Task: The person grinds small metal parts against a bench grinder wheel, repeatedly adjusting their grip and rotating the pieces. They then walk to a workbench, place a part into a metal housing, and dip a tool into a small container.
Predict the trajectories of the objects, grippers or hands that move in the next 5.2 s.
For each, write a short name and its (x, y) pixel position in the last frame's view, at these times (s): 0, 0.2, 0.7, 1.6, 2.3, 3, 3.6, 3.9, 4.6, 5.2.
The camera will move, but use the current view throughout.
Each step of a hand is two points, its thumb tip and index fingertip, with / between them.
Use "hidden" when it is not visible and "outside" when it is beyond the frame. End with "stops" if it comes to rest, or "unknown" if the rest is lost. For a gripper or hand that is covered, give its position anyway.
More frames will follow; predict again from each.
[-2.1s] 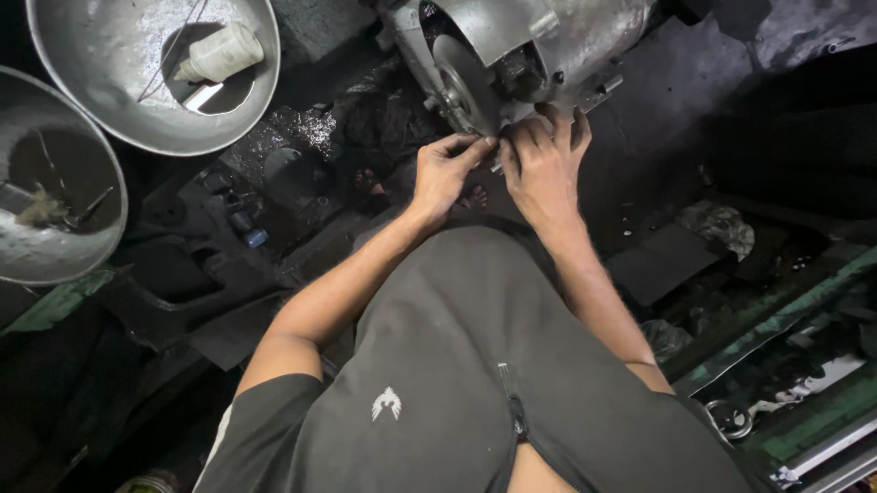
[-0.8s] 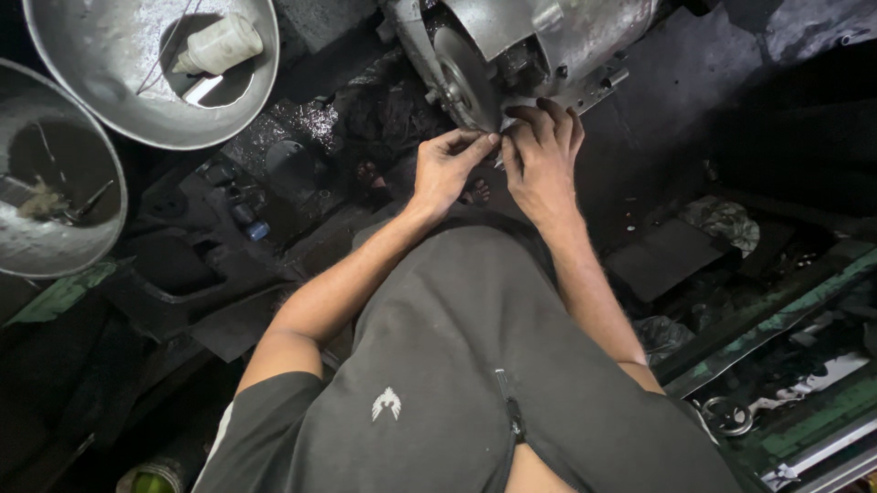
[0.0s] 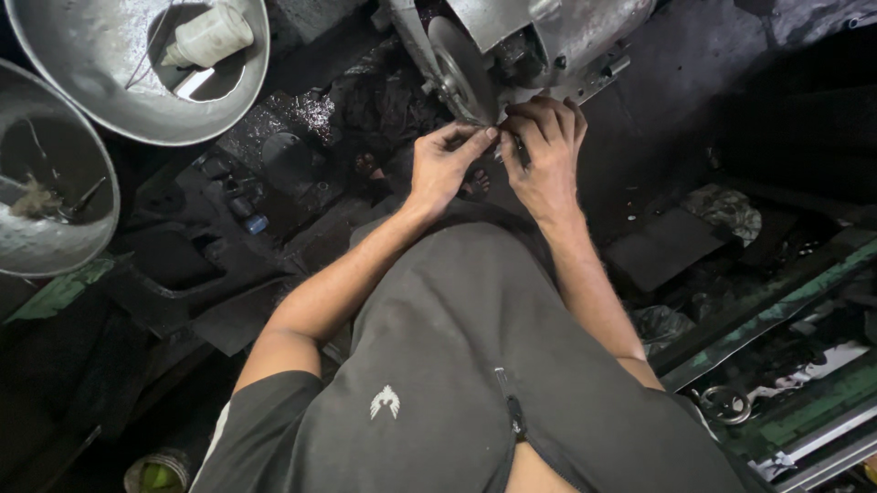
small metal engine valve: (489, 127) (485, 124) (474, 130) (497, 130) (500, 131) (495, 131) (493, 147) (501, 144) (519, 125) (525, 102)
small metal engine valve: (499, 152) (493, 152) (484, 158) (507, 156) (508, 155) (503, 157) (500, 170) (508, 167) (524, 149) (531, 124)
left hand: (488, 132)/(491, 133) (482, 132)/(485, 133) (472, 136)/(475, 135) (493, 136)/(495, 135) (501, 139)/(501, 136) (493, 138)/(493, 136) (491, 152)/(492, 151) (500, 151)/(502, 147) (520, 129)/(521, 125) (525, 109)/(523, 111)
right hand: (502, 135)/(507, 120) (497, 130)/(502, 118) (489, 135)/(492, 125) (509, 135)/(516, 125) (512, 141)/(520, 127) (508, 138)/(514, 130) (504, 158)/(512, 140) (515, 150)/(520, 140) (533, 131)/(538, 117) (540, 114)/(545, 103)

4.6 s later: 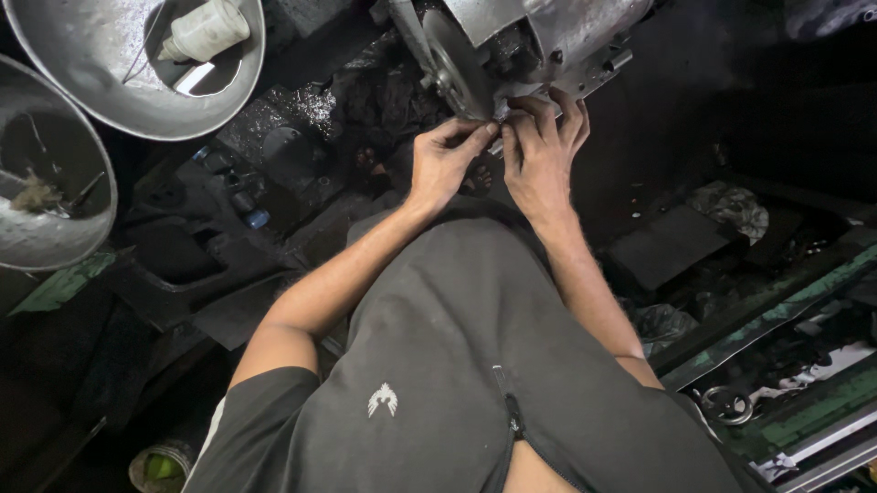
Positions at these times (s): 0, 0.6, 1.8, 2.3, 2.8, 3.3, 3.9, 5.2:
small metal engine valve: (491, 123) (497, 100) (482, 88) (487, 93) (491, 88) (475, 99) (476, 85) (351, 106)
small metal engine valve: (496, 148) (502, 123) (485, 111) (489, 117) (492, 113) (476, 124) (476, 110) hidden
left hand: (490, 127)/(493, 123) (496, 106)/(496, 109) (481, 93)/(483, 98) (486, 98)/(486, 105) (490, 95)/(491, 99) (472, 102)/(476, 109) (475, 91)/(476, 95) (344, 105)/(341, 91)
right hand: (504, 129)/(510, 116) (511, 112)/(516, 101) (493, 102)/(498, 89) (496, 106)/(505, 96) (499, 104)/(508, 92) (481, 111)/(491, 103) (483, 104)/(492, 90) (393, 128)/(386, 111)

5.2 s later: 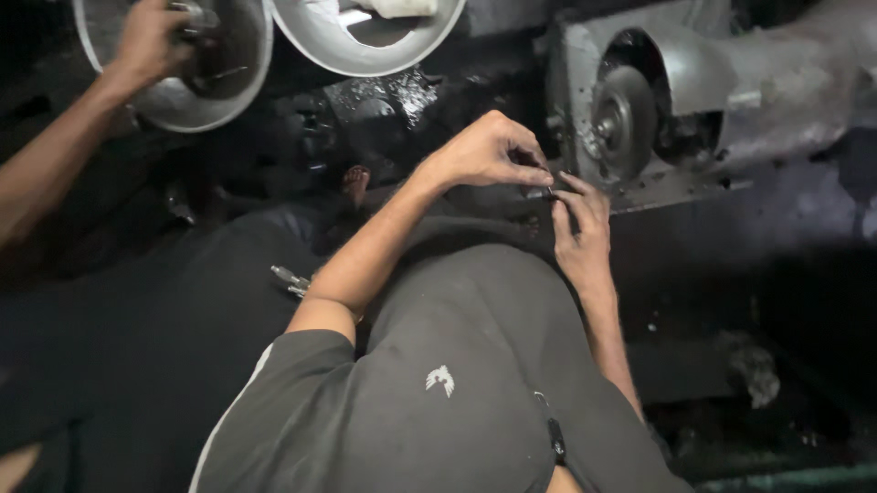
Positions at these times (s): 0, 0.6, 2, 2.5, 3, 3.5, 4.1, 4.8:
small metal engine valve: (548, 183) (224, 9) hidden hidden hidden hidden hidden hidden
small metal engine valve: hidden (531, 199) (502, 191) (494, 195) (491, 198) (500, 203) (511, 208) (565, 193)
left hand: (546, 181)/(545, 166) (234, 24)/(216, 14) (160, 37)/(136, 37) (177, 59)/(147, 62) (166, 60)/(125, 49) (277, 53)/(283, 47) (513, 185)/(512, 209) (553, 189)/(564, 209)
right hand: (555, 206)/(557, 190) (534, 208)/(543, 169) (503, 203)/(505, 170) (498, 207)/(496, 175) (493, 209)/(491, 180) (477, 215)/(474, 184) (540, 200)/(543, 193) (602, 194)/(611, 185)

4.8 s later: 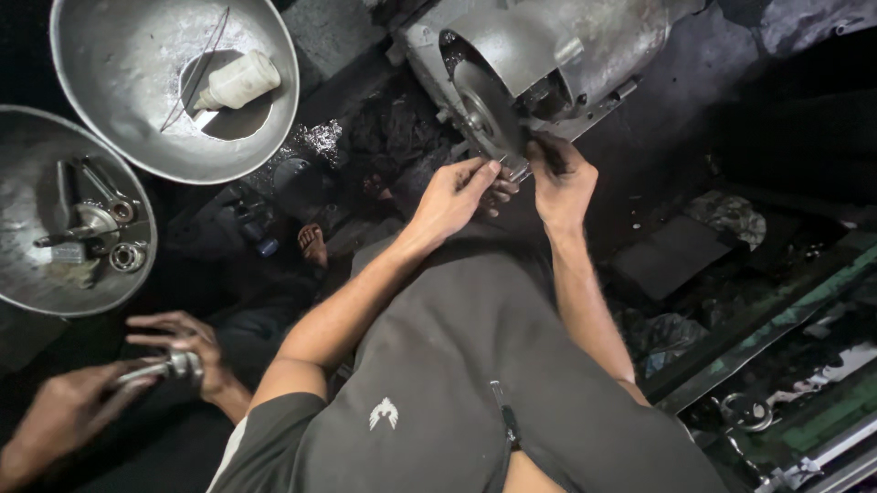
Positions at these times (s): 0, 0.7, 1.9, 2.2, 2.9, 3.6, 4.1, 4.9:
small metal engine valve: (504, 162) (492, 158) (498, 156) (488, 159) (494, 157) (483, 175) (500, 160) (489, 161)
left hand: (493, 165)/(510, 175) (478, 160)/(488, 173) (484, 156)/(503, 162) (471, 166)/(484, 168) (478, 167)/(485, 165) (465, 192)/(467, 180) (483, 161)/(502, 162) (475, 166)/(489, 166)
right hand: (533, 147)/(537, 136) (516, 156)/(520, 151) (522, 157)/(527, 150) (508, 156)/(514, 150) (515, 156)/(518, 149) (498, 182)/(501, 172) (520, 156)/(527, 147) (510, 162)/(511, 161)

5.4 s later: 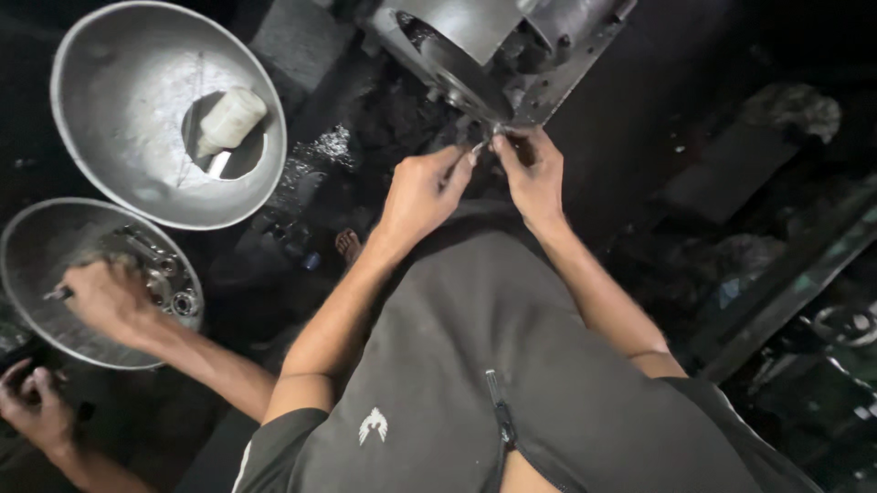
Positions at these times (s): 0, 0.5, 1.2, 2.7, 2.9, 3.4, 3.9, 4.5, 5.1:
small metal engine valve: (484, 144) (488, 133) (486, 135) (476, 149) (484, 168) (499, 130) (499, 132) (489, 136) (504, 131)
left hand: (468, 162)/(466, 159) (471, 145)/(489, 138) (474, 149)/(479, 142) (465, 174)/(463, 175) (472, 187)/(467, 182) (481, 142)/(503, 136) (481, 145)/(494, 145) (474, 150)/(485, 150) (485, 133)/(512, 136)
right hand: (499, 141)/(501, 134) (512, 126)/(516, 119) (508, 126)/(513, 119) (498, 147)/(492, 151) (504, 167)/(498, 158) (522, 123)/(525, 112) (523, 127)/(522, 122) (510, 130)/(510, 125) (530, 119)/(535, 107)

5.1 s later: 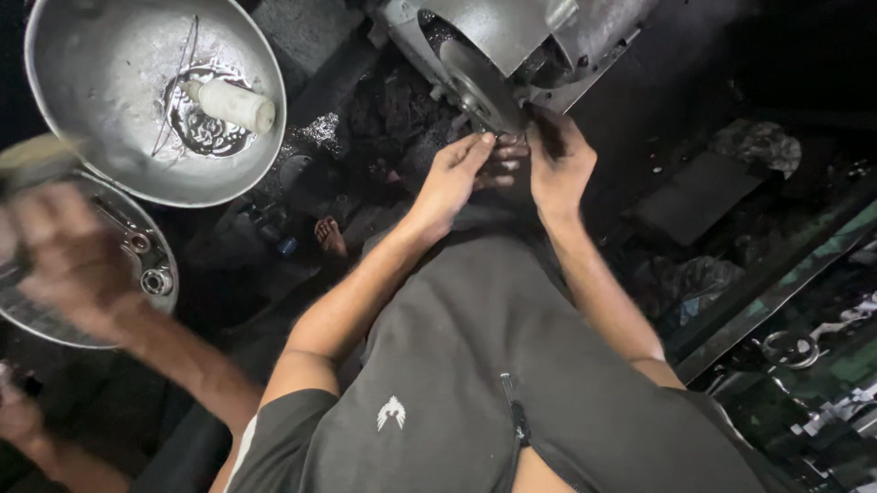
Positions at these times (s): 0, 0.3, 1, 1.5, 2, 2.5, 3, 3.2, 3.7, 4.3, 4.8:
small metal engine valve: (506, 137) (491, 138) (491, 137) (496, 141) (493, 130) (506, 130) (500, 136) (493, 132) (485, 164) (508, 134) (498, 136)
left hand: (488, 138)/(513, 143) (475, 147)/(498, 145) (476, 149)/(490, 148) (480, 149)/(497, 146) (475, 134)/(497, 131) (488, 135)/(508, 135) (485, 147)/(497, 148) (476, 142)/(490, 141) (465, 188)/(466, 176) (492, 145)/(512, 148) (479, 148)/(500, 147)
right hand: (532, 127)/(537, 116) (517, 132)/(522, 126) (509, 133)/(512, 129) (511, 140)/(515, 136) (516, 130)/(520, 125) (531, 127)/(540, 110) (519, 130)/(524, 128) (513, 126)/(516, 121) (505, 165)/(511, 151) (531, 120)/(537, 109) (517, 128)/(522, 117)

